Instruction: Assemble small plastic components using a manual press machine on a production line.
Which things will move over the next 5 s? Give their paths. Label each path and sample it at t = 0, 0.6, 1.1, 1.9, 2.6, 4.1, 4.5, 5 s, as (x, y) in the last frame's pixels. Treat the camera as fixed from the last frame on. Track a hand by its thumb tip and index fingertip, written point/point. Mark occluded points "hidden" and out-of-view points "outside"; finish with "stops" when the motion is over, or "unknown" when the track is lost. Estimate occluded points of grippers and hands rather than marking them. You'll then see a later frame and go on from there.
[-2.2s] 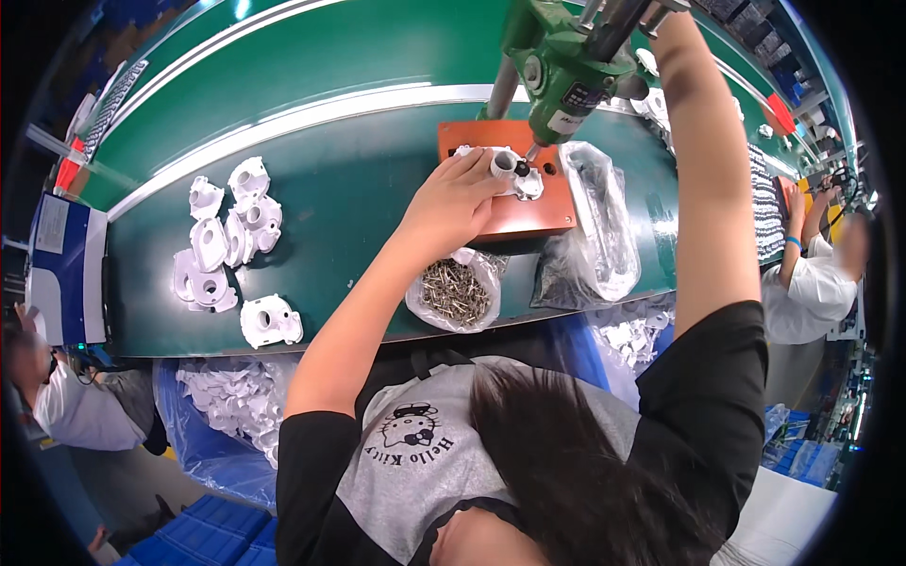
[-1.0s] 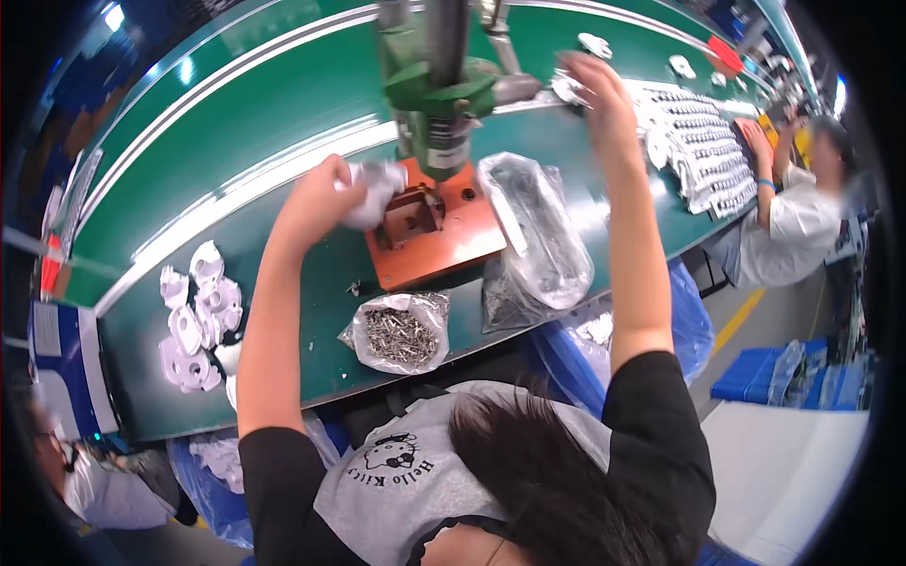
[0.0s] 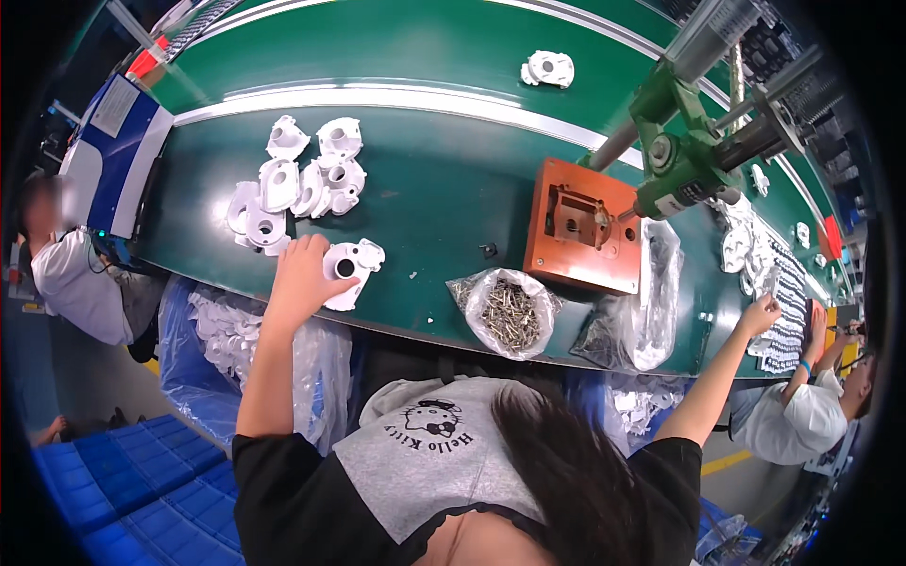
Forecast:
white plastic housing with socket: (348, 270) (478, 235) (509, 266) (589, 265) (616, 231) (600, 226) stops
flat white plastic cover: hidden (721, 263) (580, 308) (583, 259) hidden hidden hidden hidden
left hand: (343, 282)/(326, 243) (449, 243)/(447, 201) (491, 256)/(509, 213) (543, 297)/(533, 267) (577, 238)/(581, 228) (580, 271)/(580, 232) (583, 264)/(587, 227) (570, 237)/(578, 227)
right hand: (768, 291)/(772, 300) (712, 282)/(720, 283) (583, 325)/(609, 296) (620, 267)/(606, 215) (627, 299)/(625, 284) (614, 234)/(619, 223) (611, 244)/(612, 229) (526, 324)/(522, 313)

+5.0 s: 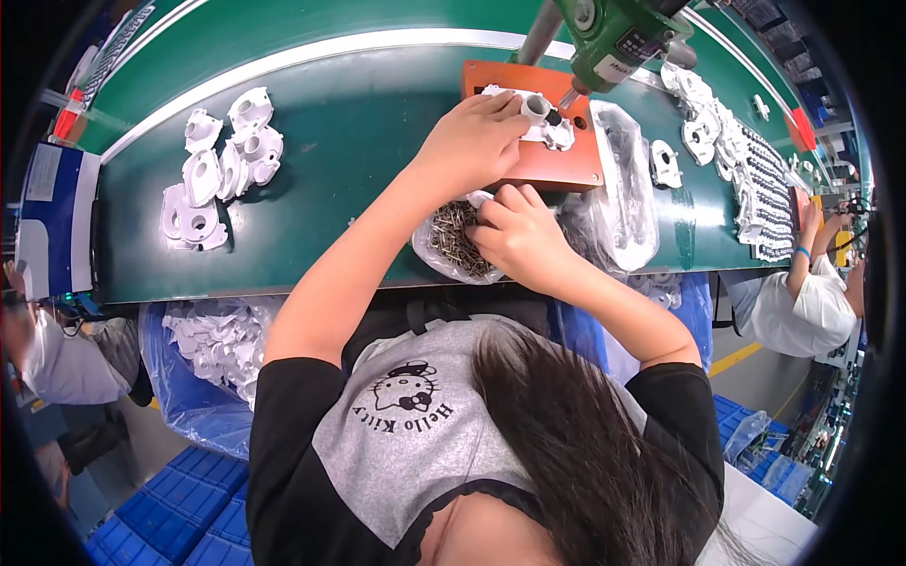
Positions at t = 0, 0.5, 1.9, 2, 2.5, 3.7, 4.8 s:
small metal pin: hidden (489, 216) (559, 120) (556, 124) (554, 121) (561, 113) hidden
right hand: (485, 244)/(478, 233) (495, 220)/(496, 210) (563, 128)/(566, 121) (562, 132)/(564, 124) (557, 135)/(556, 113) (564, 113)/(556, 92) (697, 279)/(694, 273)

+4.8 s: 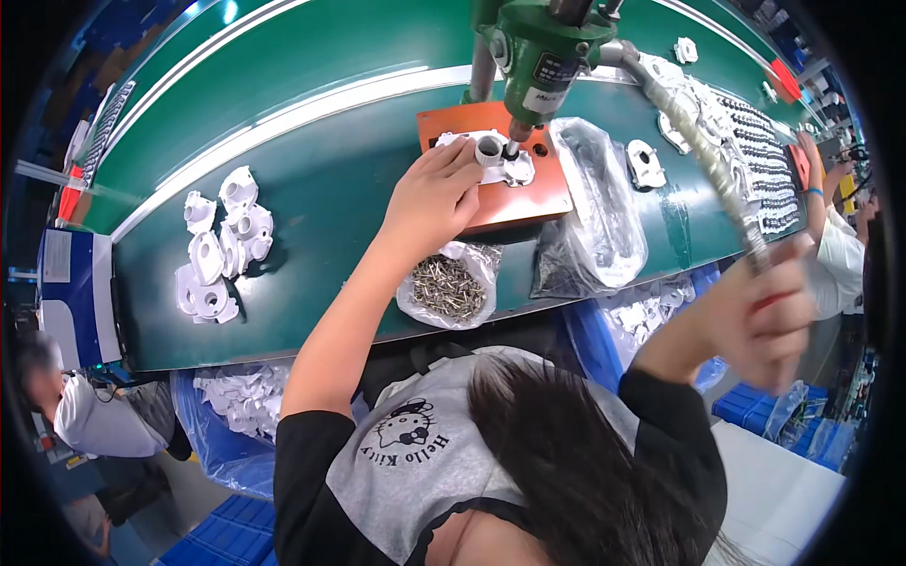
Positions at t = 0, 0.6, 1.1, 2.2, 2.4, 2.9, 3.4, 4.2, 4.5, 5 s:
white plastic housing with socket: (491, 157) (498, 152) (363, 53) (409, 26) stops
white plastic housing with socket: (238, 188) (238, 188) (238, 188) (410, 226) (417, 216) (451, 150) (494, 152) stops
flat white plastic cover: (644, 164) (644, 164) (644, 164) (454, 223) (455, 228) hidden hidden hidden hidden hidden
small black plastic insert: hidden hidden hidden hidden hidden hidden hidden (571, 147) (515, 144) (515, 151)
left hand: (472, 185)/(474, 172) (471, 149)/(465, 125) (381, 82)/(363, 62) (410, 215)/(421, 196) (394, 220)/(393, 189) (430, 189)/(422, 181) (490, 176)/(487, 162) (493, 191)/(495, 165) stops

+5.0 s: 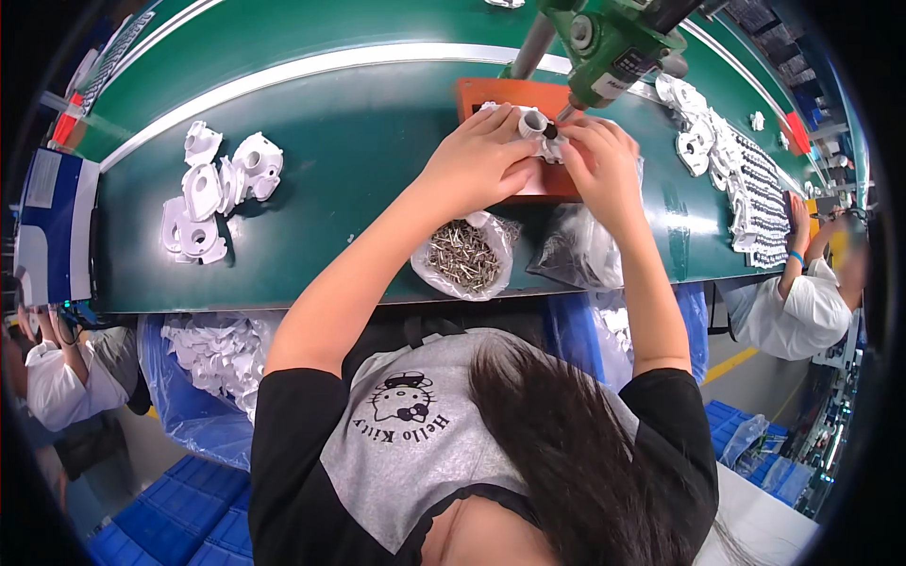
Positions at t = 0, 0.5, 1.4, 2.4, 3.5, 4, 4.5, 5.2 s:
white plastic housing with socket: (534, 130) (530, 131) (532, 131) (531, 130) (528, 130) (529, 132) (535, 130) (423, 12)
left hand: (524, 167)/(530, 142) (516, 159)/(528, 140) (517, 161)/(526, 139) (517, 164)/(527, 142) (514, 164)/(524, 144) (510, 163)/(521, 144) (503, 139)/(509, 106) (421, 57)/(405, 35)
right hand: (563, 151)/(561, 136) (475, 238)/(470, 223) (573, 134)/(570, 137) (548, 125)/(552, 114) unknown

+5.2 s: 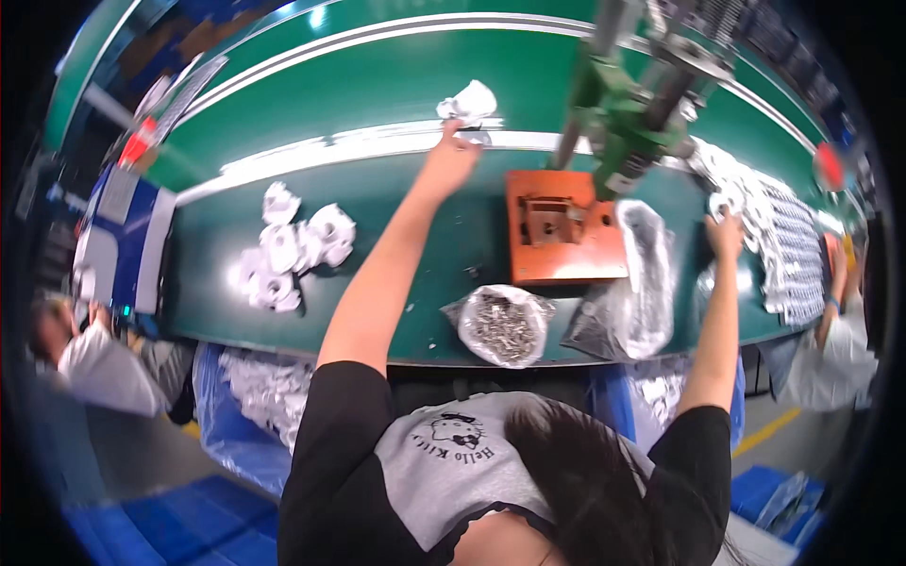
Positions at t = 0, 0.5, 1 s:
white plastic housing with socket: (469, 105) (455, 91) (455, 91)
white plastic housing with socket: (330, 233) (318, 243) (400, 281)
flat white plastic cover: (723, 207) (717, 207) (605, 264)
left hand: (469, 148)/(455, 125) (313, 259)/(317, 226) (379, 264)/(394, 261)
right hand: (705, 216)/(721, 201) (712, 223)/(721, 223) (639, 254)/(638, 212)

